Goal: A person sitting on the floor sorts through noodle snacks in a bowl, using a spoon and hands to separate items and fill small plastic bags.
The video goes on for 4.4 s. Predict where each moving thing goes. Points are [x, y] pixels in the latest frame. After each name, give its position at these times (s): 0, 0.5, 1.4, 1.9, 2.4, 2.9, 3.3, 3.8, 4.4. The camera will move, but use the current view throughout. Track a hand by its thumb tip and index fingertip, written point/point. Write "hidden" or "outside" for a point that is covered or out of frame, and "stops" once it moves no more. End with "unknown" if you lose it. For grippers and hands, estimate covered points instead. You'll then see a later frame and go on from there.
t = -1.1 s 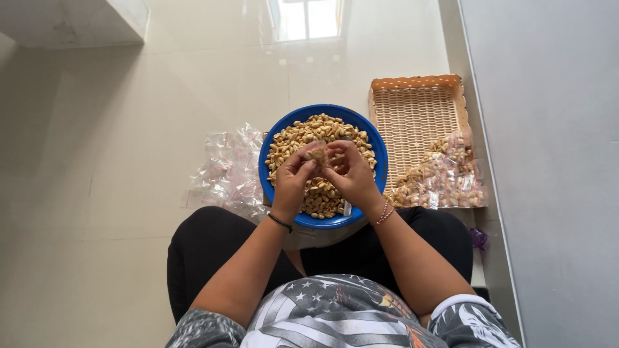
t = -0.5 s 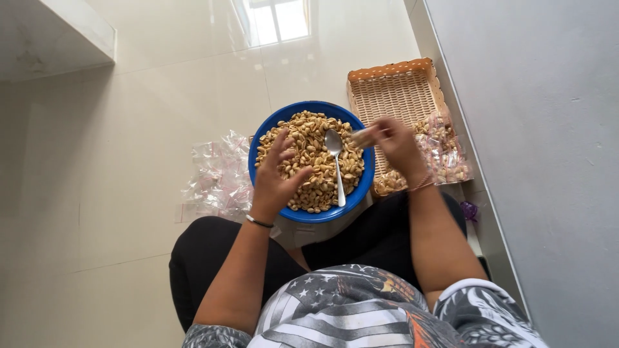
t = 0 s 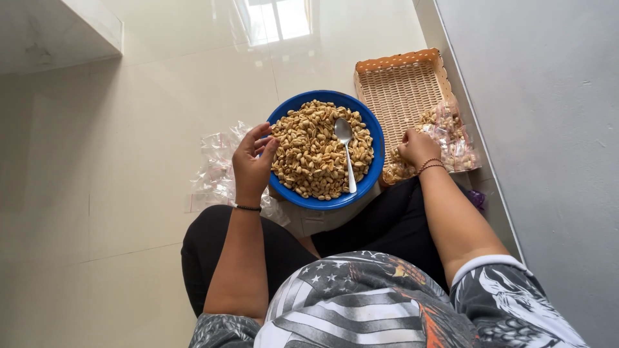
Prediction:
small empty clear plastic bag: hidden hidden hidden hidden [224, 152] [300, 170] [309, 158] [312, 165] [317, 171]
left hand: [279, 139]/[268, 123] [271, 140]/[262, 125] [243, 182]/[244, 180] [230, 172]/[233, 174] [216, 139]/[219, 138] [300, 159]/[301, 154] [309, 157]/[293, 159] [309, 161]/[312, 163] [311, 170]/[310, 177]
right hand: [402, 147]/[405, 144] [393, 152]/[386, 153] [385, 158]/[388, 155] [386, 151]/[388, 149] [392, 134]/[393, 127] [315, 154]/[305, 152] [323, 155]/[325, 152] [317, 162]/[318, 165] [325, 173]/[320, 176]

